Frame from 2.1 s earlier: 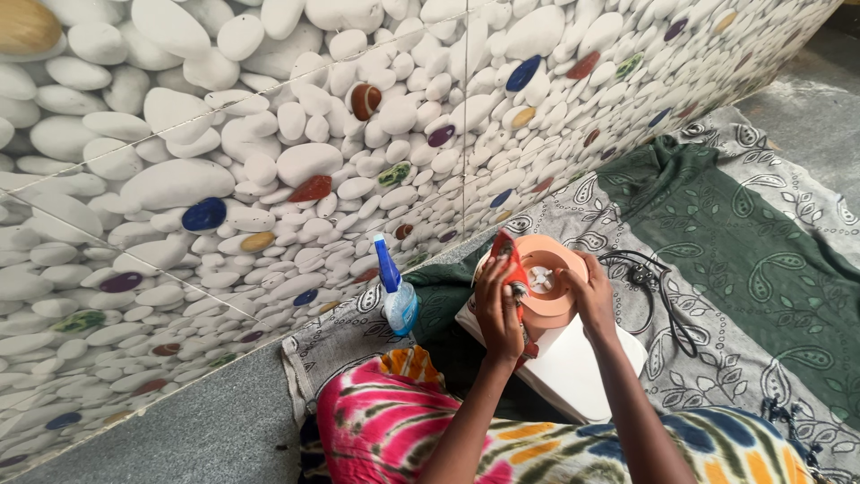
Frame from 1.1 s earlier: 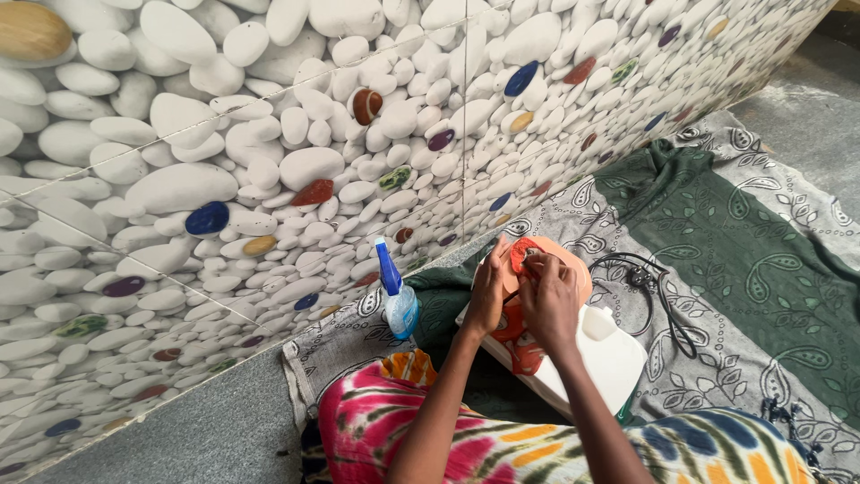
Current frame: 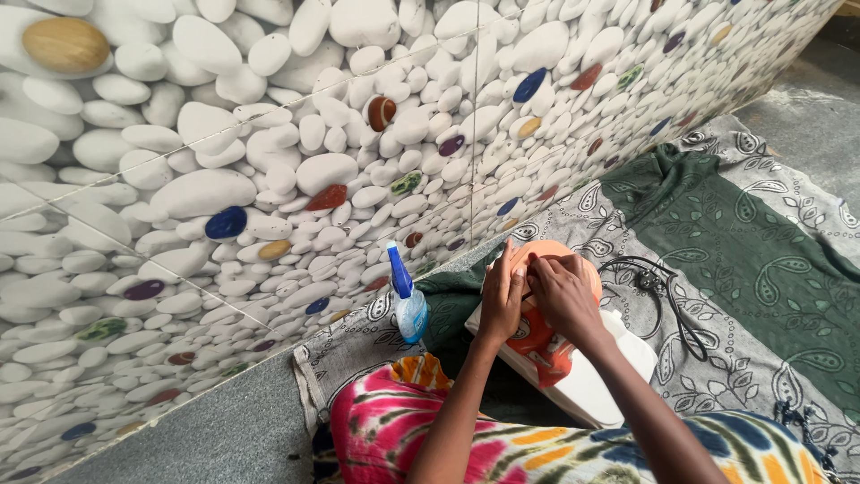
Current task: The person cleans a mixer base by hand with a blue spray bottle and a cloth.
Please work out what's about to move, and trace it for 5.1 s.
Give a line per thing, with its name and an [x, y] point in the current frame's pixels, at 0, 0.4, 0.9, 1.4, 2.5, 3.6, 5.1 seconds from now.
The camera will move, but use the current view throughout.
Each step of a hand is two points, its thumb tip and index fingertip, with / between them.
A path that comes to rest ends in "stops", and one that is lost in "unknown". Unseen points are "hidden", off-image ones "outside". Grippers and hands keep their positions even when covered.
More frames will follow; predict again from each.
red patterned cloth: [542, 336] [537, 328] [546, 335] [567, 333] [535, 332] [561, 329] [552, 312]
left hand: [520, 268]/[507, 240] [520, 269]/[511, 241] [518, 267]/[511, 240] [515, 266]/[507, 238] [512, 266]/[516, 243] [483, 267]/[501, 237] [486, 305]/[497, 282]
right hand: [528, 275]/[533, 259] [530, 285]/[566, 286] [543, 292]/[531, 283] [538, 274]/[538, 264] [540, 306]/[546, 304] [554, 285]/[532, 268] [516, 309]/[509, 279]

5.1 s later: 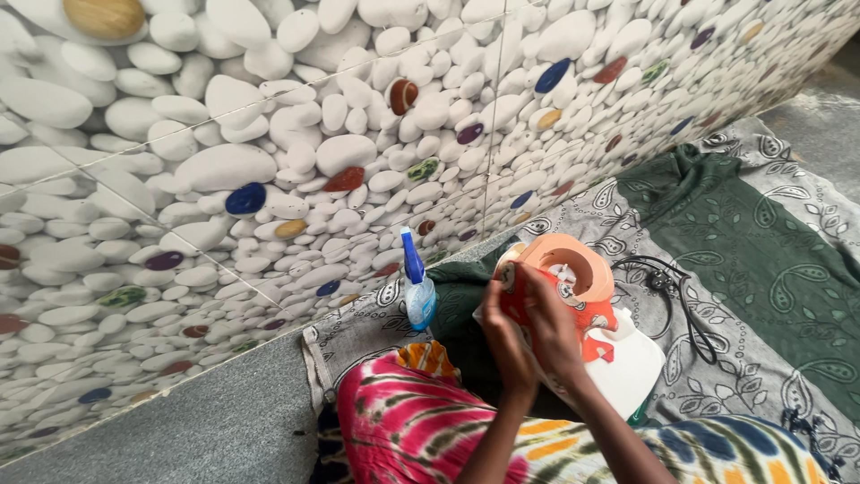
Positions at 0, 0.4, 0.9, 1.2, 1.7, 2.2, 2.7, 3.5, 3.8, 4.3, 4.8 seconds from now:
red patterned cloth: [564, 309] [563, 328] [541, 325] [559, 346] [545, 351] [539, 352] [524, 346] [522, 342] [522, 313] [495, 315] [524, 356]
left hand: [498, 299]/[509, 276] [541, 264]/[530, 245] [543, 258]/[550, 236] [555, 305]/[520, 273] [555, 315]/[516, 282] [531, 318]/[505, 279] [530, 310]/[517, 274] [544, 320]/[510, 288] [528, 259]/[546, 236] [503, 291]/[504, 263] [564, 349]/[542, 326]
right hand: [529, 304]/[522, 273] [570, 253]/[568, 233] [577, 253]/[569, 240] [574, 257]/[568, 239] [574, 258]/[570, 238] [576, 256]/[572, 237] [585, 254]/[581, 238] stops

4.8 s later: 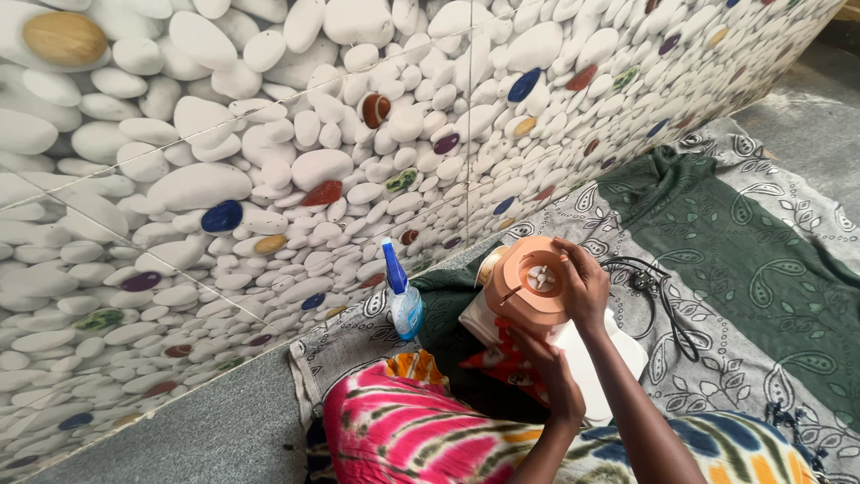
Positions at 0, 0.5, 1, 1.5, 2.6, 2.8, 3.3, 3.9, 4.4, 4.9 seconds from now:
red patterned cloth: [511, 359] [490, 302] [476, 320] [493, 353] [507, 331] [495, 315] [523, 319] [494, 323] [478, 315] [481, 299]
left hand: [549, 351]/[527, 329] [527, 280]/[536, 261] [480, 289]/[491, 267] [537, 350]/[512, 327] [553, 310]/[521, 277] [541, 309]/[525, 274] [511, 301]/[509, 280] [497, 322]/[494, 312] [492, 315]/[486, 309] [493, 302]/[487, 279]
right hand: [566, 256]/[560, 241] [565, 257]/[562, 242] [565, 256]/[562, 241] [567, 254]/[561, 241] [570, 274]/[558, 259] [571, 273]/[558, 259] [551, 285]/[553, 274] [505, 320]/[503, 300] [513, 339]/[499, 312] [511, 327]/[495, 294]

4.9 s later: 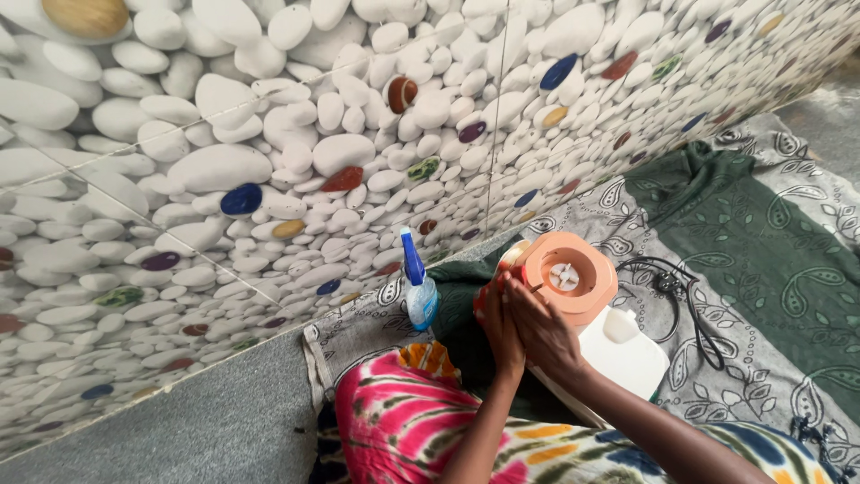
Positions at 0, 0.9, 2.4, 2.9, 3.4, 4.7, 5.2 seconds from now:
peach and white mixer base: [576, 327] [579, 330] [549, 341] [544, 346] [534, 350] [530, 347] [528, 346]
red patterned cloth: [494, 293] [574, 289] [567, 329] [555, 348] [573, 356] [503, 367] [516, 322]
blue spray bottle: [419, 288] [419, 288] [419, 288] [419, 283] [399, 328] [380, 334] [405, 305]
left hand: [507, 296]/[501, 273] [603, 316]/[601, 292] [448, 313]/[441, 295] [434, 270]/[429, 244] [433, 337]/[437, 328] [398, 318]/[406, 312] [421, 289]/[423, 275]
right hand: [524, 322]/[508, 289] [630, 309]/[631, 288] [546, 329]/[540, 301] [538, 353]/[532, 333] [558, 342]/[556, 330] [482, 377]/[474, 332] [501, 310]/[492, 297]

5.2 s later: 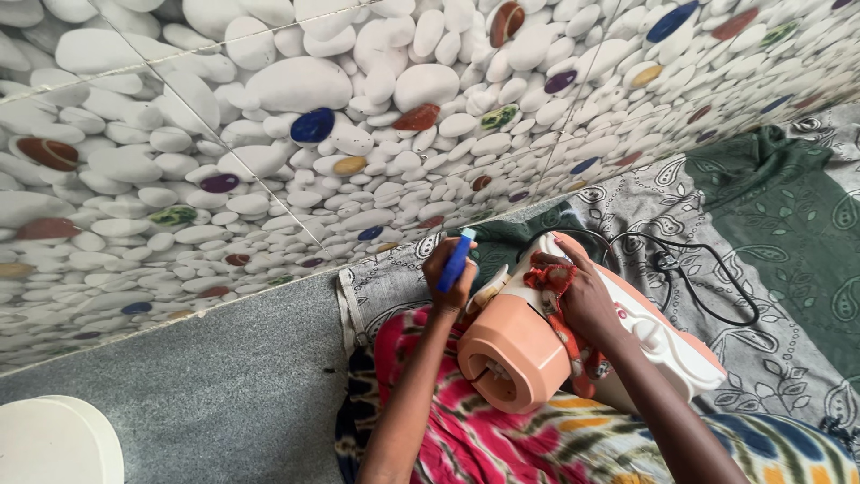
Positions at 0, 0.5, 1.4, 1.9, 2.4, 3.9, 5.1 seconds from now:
peach and white mixer base: [578, 333] [578, 325] [578, 324] [585, 321] [596, 319] [608, 315] [612, 330]
red patterned cloth: [562, 307] [545, 325] [536, 307] [560, 324] [557, 307] [567, 301] [574, 313]
blue spray bottle: [451, 273] [462, 256] stops
left hand: [467, 258]/[471, 244] [483, 255]/[466, 233] [501, 310]/[489, 270] [505, 311]/[493, 272] [531, 297]/[529, 271] [549, 276]/[552, 262] [546, 289]/[536, 265]
right hand: [547, 291]/[538, 277] [483, 337]/[472, 312] [523, 286]/[522, 278] [515, 354]/[503, 319] [532, 273]/[520, 256] [576, 312]/[553, 275] [562, 315]/[553, 283]

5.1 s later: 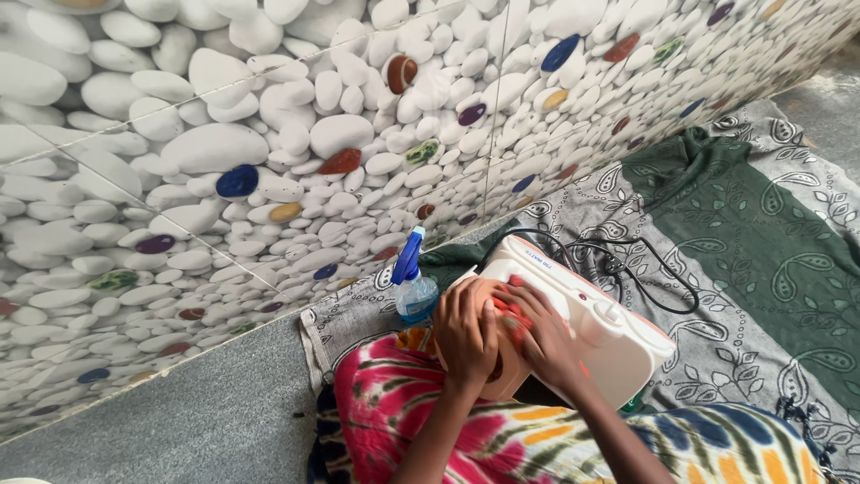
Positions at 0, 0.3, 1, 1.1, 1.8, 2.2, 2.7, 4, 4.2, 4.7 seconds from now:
red patterned cloth: [521, 317] [562, 327] [556, 318] [564, 309] [570, 354] [563, 277] [598, 304] [565, 273] [557, 279] [612, 307]
left hand: [486, 299]/[478, 277] [482, 298]/[467, 261] [516, 289]/[500, 272] [516, 283]/[501, 266] [507, 300]/[498, 278] [497, 304]/[490, 282] [493, 306]/[489, 284] stops
right hand: [510, 321]/[500, 291] [474, 292]/[469, 276] [552, 309]/[535, 287] [562, 297]/[548, 275] [556, 279]/[550, 261] [494, 240]/[494, 231] [545, 290]/[528, 267] [495, 253]/[491, 249] [515, 265]/[498, 251] [555, 295]/[540, 269]

